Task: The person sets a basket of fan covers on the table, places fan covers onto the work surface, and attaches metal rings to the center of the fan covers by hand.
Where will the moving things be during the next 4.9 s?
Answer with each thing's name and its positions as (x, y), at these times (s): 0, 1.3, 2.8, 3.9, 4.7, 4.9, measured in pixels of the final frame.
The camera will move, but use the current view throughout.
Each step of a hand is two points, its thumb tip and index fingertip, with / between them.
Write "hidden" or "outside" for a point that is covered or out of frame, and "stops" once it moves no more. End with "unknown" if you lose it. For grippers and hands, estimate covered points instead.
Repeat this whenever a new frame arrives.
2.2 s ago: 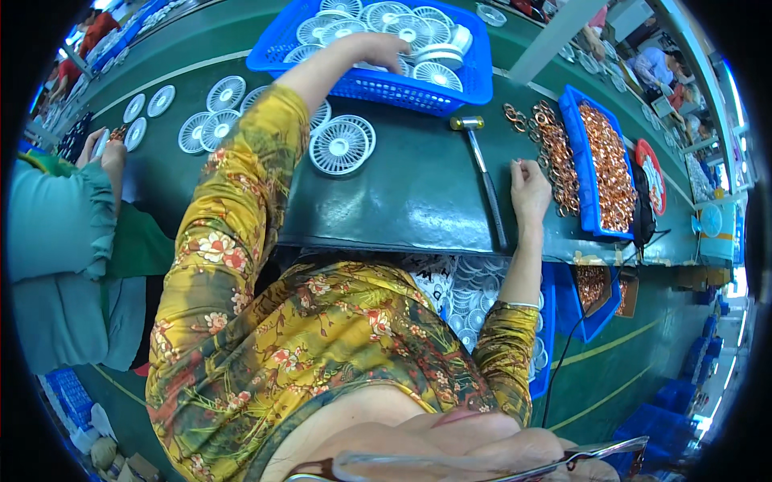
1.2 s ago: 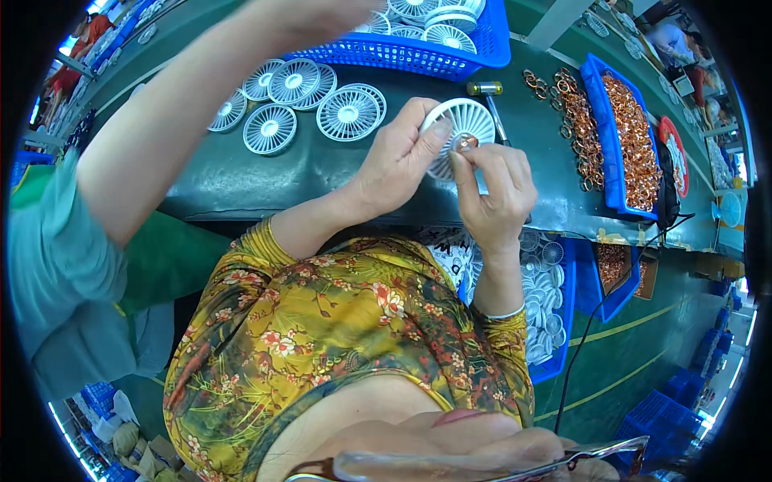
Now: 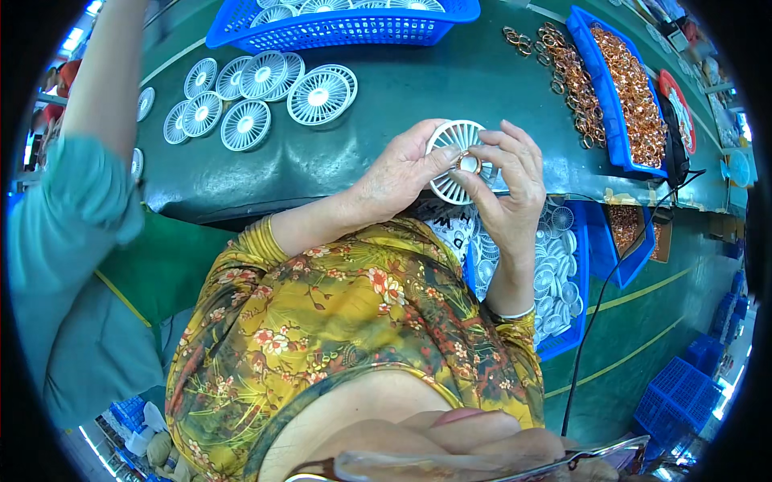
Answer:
white round fan cover: (461, 161) (455, 144) (451, 143) (381, 94) (374, 98) (374, 98)
copper metal ring: (468, 163) (460, 161) (463, 148) hidden hidden hidden
left hand: (458, 149)/(466, 128) (453, 161)/(474, 144) (436, 124)/(443, 121) (382, 117)/(395, 90) (409, 11)/(385, 0) outside
right hand: (460, 173)/(474, 149) (450, 178)/(462, 172) (448, 161)/(466, 160) (546, 92)/(563, 91) (537, 89)/(543, 87) (536, 97)/(534, 97)

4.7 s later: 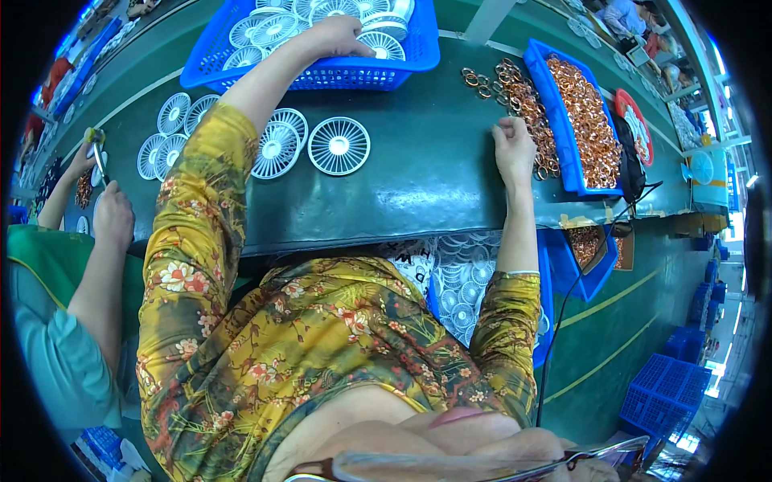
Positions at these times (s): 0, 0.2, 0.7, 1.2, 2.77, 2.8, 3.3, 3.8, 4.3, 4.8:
white round fan cover: hidden (382, 27) (399, 150) (416, 164) (418, 198) (419, 199) (421, 197) (423, 226) (429, 191) (432, 188)
copper metal ring: hidden (488, 143) (483, 150) (422, 169) (423, 203) (423, 204) (425, 199) (429, 228) (436, 194) (453, 194)
left hand: (374, 55)/(351, 43) (369, 42)/(354, 34) (384, 151)/(389, 136) (403, 178)/(408, 155) (417, 215)/(415, 173) (416, 215)/(415, 174) (418, 190)/(420, 173) (424, 205)/(430, 198) (419, 186)/(419, 172) (420, 184)/(419, 174)
right hand: (493, 126)/(499, 123) (492, 134)/(491, 134) (476, 163)/(481, 160) (420, 188)/(426, 180) (429, 201)/(439, 165) (428, 201)/(436, 168) (426, 203)/(440, 177) (422, 241)/(433, 220) (430, 209)/(441, 202) (444, 206)/(456, 203)

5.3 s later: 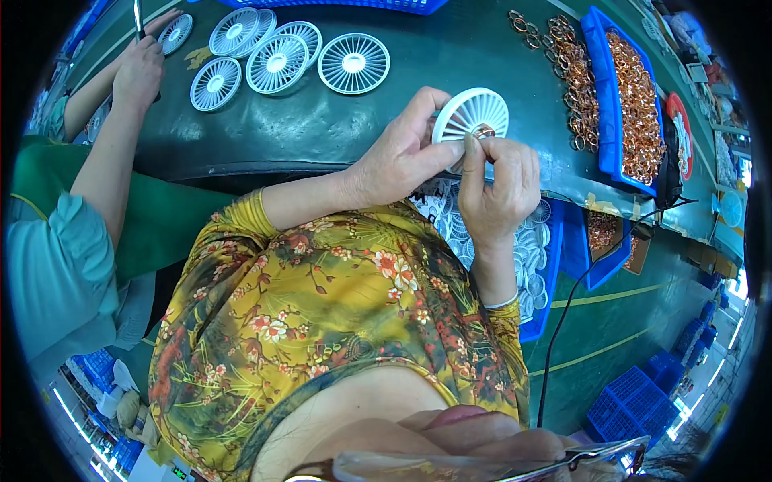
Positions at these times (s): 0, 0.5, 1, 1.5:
white round fan cover: (472, 127) (465, 127) (464, 161) (466, 141)
copper metal ring: (482, 133) (475, 131) (473, 140) (471, 148)
left hand: (457, 145)/(460, 113) (451, 138)/(448, 121) (468, 159)/(478, 126) (462, 154)/(467, 112)
right hand: (467, 140)/(481, 142) (460, 139)/(471, 135) (469, 165)/(468, 142) (478, 139)/(490, 118)

